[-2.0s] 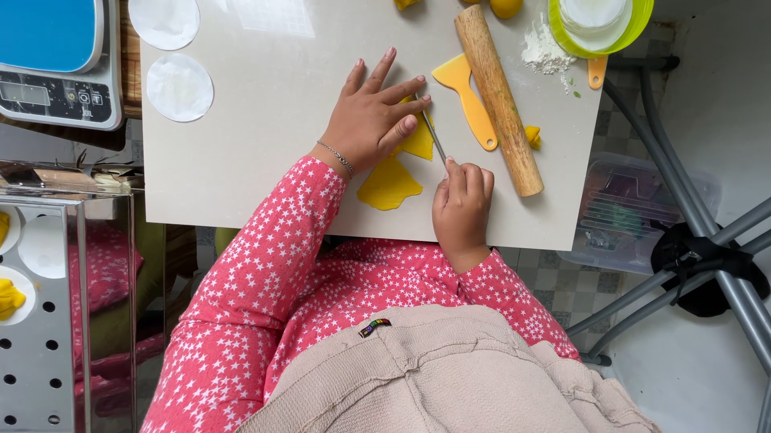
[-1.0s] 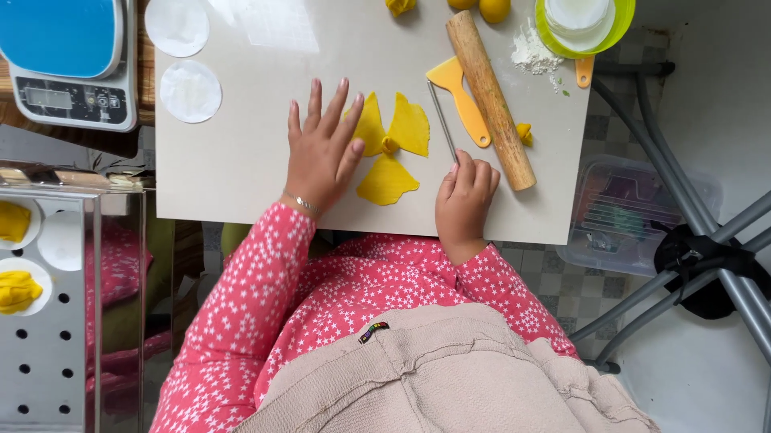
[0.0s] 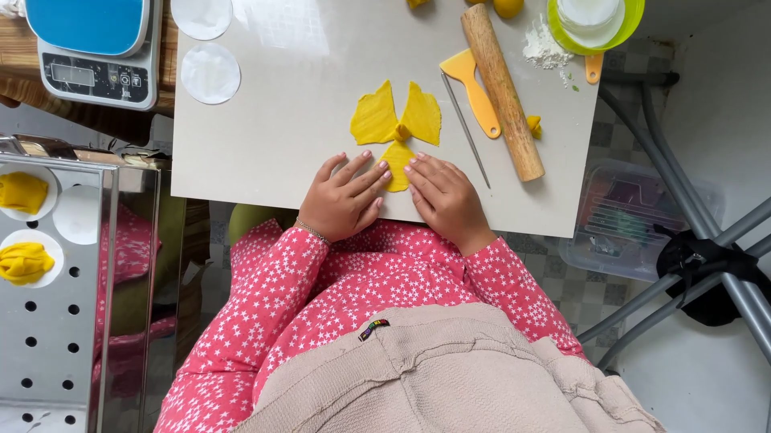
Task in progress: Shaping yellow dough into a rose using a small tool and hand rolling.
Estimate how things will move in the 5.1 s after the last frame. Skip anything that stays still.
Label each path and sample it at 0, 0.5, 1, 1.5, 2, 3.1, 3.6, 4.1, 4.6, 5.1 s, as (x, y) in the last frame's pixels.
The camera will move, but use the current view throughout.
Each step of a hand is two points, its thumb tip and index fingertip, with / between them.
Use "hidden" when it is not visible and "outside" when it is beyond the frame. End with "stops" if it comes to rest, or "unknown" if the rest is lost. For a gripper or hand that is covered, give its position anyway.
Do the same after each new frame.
flat yellow dough petal: (396, 166) (396, 166) (396, 166) (396, 166) (398, 166) (401, 166) (401, 160) (399, 149) (392, 135) (395, 130)
left hand: (380, 199)/(390, 175) (375, 192)/(376, 166) (396, 192)/(373, 177) (388, 187)/(371, 177) (380, 179)/(371, 176) (387, 168)/(371, 148) (383, 153)/(368, 137) (377, 145)/(365, 130) (375, 139)/(371, 126) (374, 132)/(374, 119)
right hand: (409, 186)/(402, 172) (415, 176)/(415, 163) (418, 178)/(416, 164) (420, 176)/(418, 165) (420, 175)/(416, 164) (405, 191)/(414, 164) (416, 171)/(414, 157) (424, 146)/(415, 137) (419, 137)/(411, 138) (415, 127)/(414, 122)

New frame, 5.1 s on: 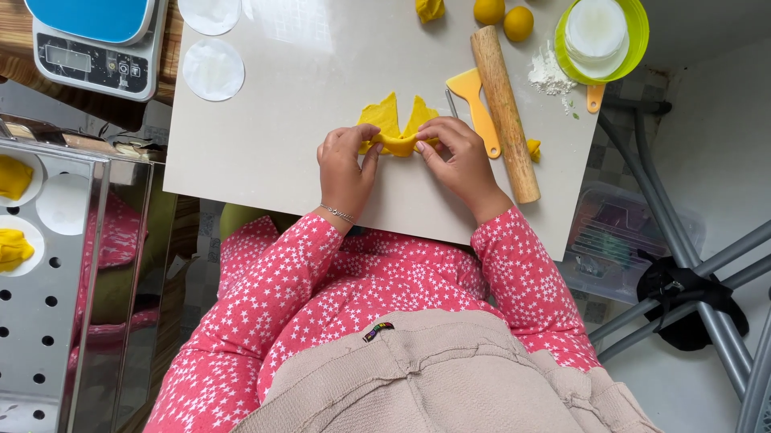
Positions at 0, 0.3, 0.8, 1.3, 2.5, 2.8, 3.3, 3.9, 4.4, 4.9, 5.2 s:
left hand: (376, 144)/(377, 131) (377, 143)/(377, 128) (382, 140)/(381, 126) (381, 141)/(381, 125) (393, 130)/(396, 115) (386, 135)/(395, 107) (387, 164)/(387, 129) (389, 165)/(387, 124) (389, 165)/(388, 125) (386, 161)/(391, 126) (389, 161)/(395, 131)
right hand: (418, 143)/(417, 138) (418, 133)/(413, 125) (413, 133)/(411, 128) (399, 154)/(396, 127) (403, 152)/(407, 122) (403, 153)/(401, 120) (406, 151)/(410, 130) (405, 152)/(408, 133) (408, 151)/(412, 139) (412, 146)/(413, 140) (411, 145)/(411, 136)

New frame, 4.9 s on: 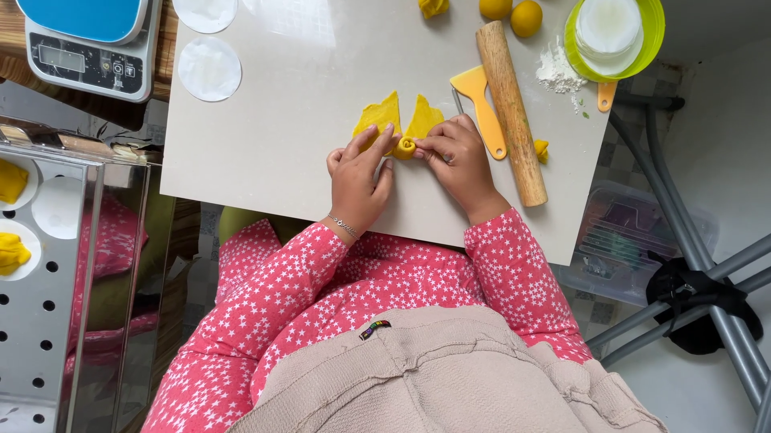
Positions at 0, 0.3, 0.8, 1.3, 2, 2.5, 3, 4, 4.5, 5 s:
flat yellow dough petal: (423, 117) (423, 117) (423, 117) (423, 117) (423, 117) (423, 117) (443, 114) (435, 106) stops
left hand: (387, 163)/(392, 127) (390, 163)/(396, 132) (392, 164)/(400, 136) (391, 165)/(401, 136) (382, 161)/(396, 141) (398, 91)/(406, 85) (422, 96)/(425, 97) (423, 103)/(419, 106) (432, 121)/(426, 111) (423, 113)/(416, 109)
right hand: (414, 147)/(415, 141) (413, 146)/(412, 138) (415, 149)/(416, 143) (415, 147)/(416, 139) (442, 122)/(440, 116) (463, 106)/(461, 98) (462, 104)/(459, 97) (434, 117)/(436, 111) (435, 122)/(436, 122) (434, 132)/(438, 131)

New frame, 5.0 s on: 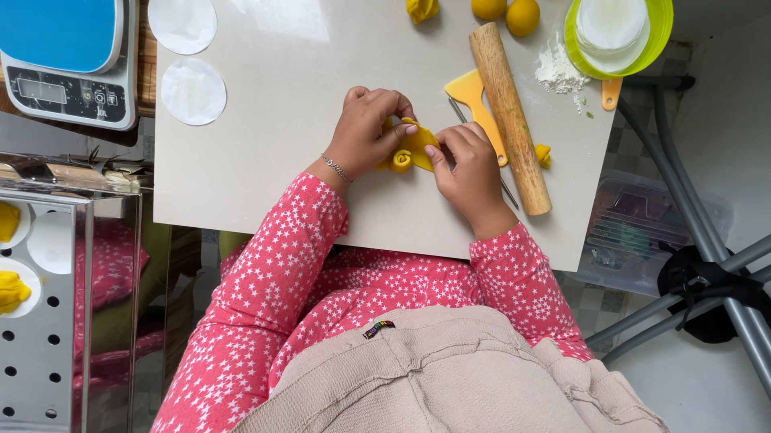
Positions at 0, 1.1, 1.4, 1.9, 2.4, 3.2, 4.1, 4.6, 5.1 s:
flat yellow dough petal: (418, 143) (414, 142) (411, 145) (411, 143) (408, 146) (404, 151) hidden hidden hidden
left hand: (416, 125)/(408, 122) (406, 117)/(413, 109) (396, 128)/(406, 125) (399, 130)/(400, 126) (392, 136)/(391, 134) (383, 160)/(379, 162) (384, 165)/(383, 163) (384, 168)/(382, 170) (404, 202)/(391, 173)
right hand: (429, 145)/(433, 143) (429, 148)/(423, 140) (424, 151)/(416, 145) (418, 158)/(420, 150) (413, 163)/(422, 161) (403, 173)/(412, 173) (402, 175)/(406, 172) (399, 176)/(404, 147) (402, 175)/(403, 149)

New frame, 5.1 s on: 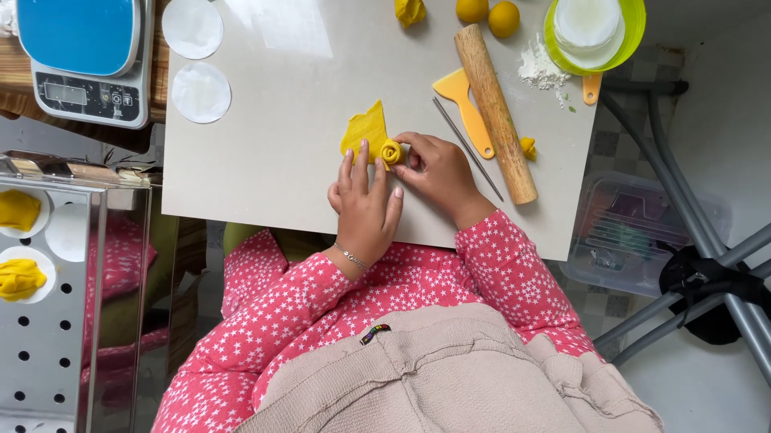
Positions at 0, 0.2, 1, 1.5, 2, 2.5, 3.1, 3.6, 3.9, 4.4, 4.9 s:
left hand: (396, 189)/(384, 163) (408, 193)/(384, 163) (383, 164)/(371, 133) (388, 163)/(386, 144) (386, 164)/(384, 143) (386, 165)/(384, 145) (386, 165)/(384, 145) (383, 163)/(382, 145) (383, 163)/(382, 144) (383, 164)/(382, 146) (380, 169)/(383, 147)
right hand: (395, 166)/(395, 140) (396, 176)/(392, 144) (391, 167)/(397, 146) (391, 165)/(397, 152) (396, 166)/(399, 147) (395, 165)/(398, 143) (392, 166)/(397, 142) (392, 165)/(401, 147) (391, 169)/(400, 149) (392, 172)/(401, 144) (406, 191)/(416, 145)

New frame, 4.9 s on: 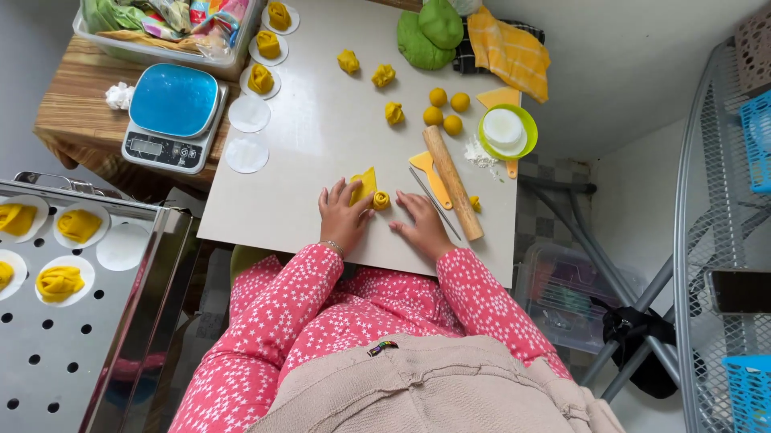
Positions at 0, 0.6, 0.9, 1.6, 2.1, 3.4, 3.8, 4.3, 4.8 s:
left hand: (371, 211)/(374, 196) (370, 228)/(370, 202) (368, 232)/(368, 205) (369, 228)/(370, 201) (369, 227)/(370, 200) (379, 207)/(377, 189) stops
right hand: (390, 225)/(397, 193) (405, 250)/(405, 224) (405, 252)/(404, 225) (405, 230)/(412, 208) (377, 205)/(381, 181) stops

